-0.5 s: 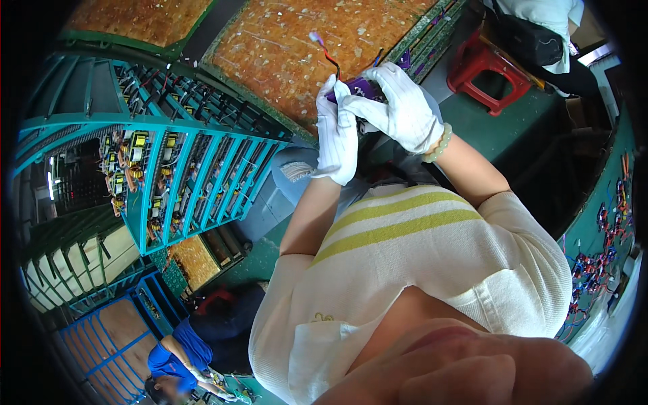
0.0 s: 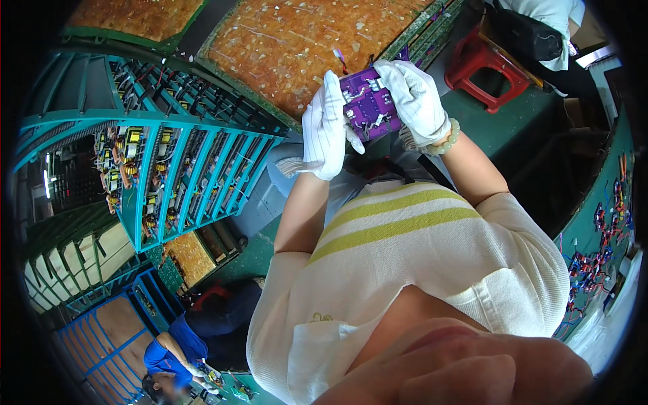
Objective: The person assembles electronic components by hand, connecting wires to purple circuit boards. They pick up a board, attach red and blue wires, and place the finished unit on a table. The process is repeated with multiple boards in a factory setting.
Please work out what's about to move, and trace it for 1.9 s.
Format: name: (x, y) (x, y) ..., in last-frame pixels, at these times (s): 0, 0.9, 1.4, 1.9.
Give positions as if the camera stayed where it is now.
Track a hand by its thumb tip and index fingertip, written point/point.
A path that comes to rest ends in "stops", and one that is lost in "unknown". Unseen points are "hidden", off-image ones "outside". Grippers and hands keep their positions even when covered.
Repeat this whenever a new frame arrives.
purple circuit board with wires: (369, 104) (376, 87) (364, 74) (365, 78)
left hand: (331, 79)/(346, 90) (373, 85)/(368, 72) (376, 83)/(366, 68) (355, 88)/(350, 67)
right hand: (389, 73)/(376, 70) (403, 58)/(389, 52) (383, 88)/(386, 71) (405, 75)/(388, 67)

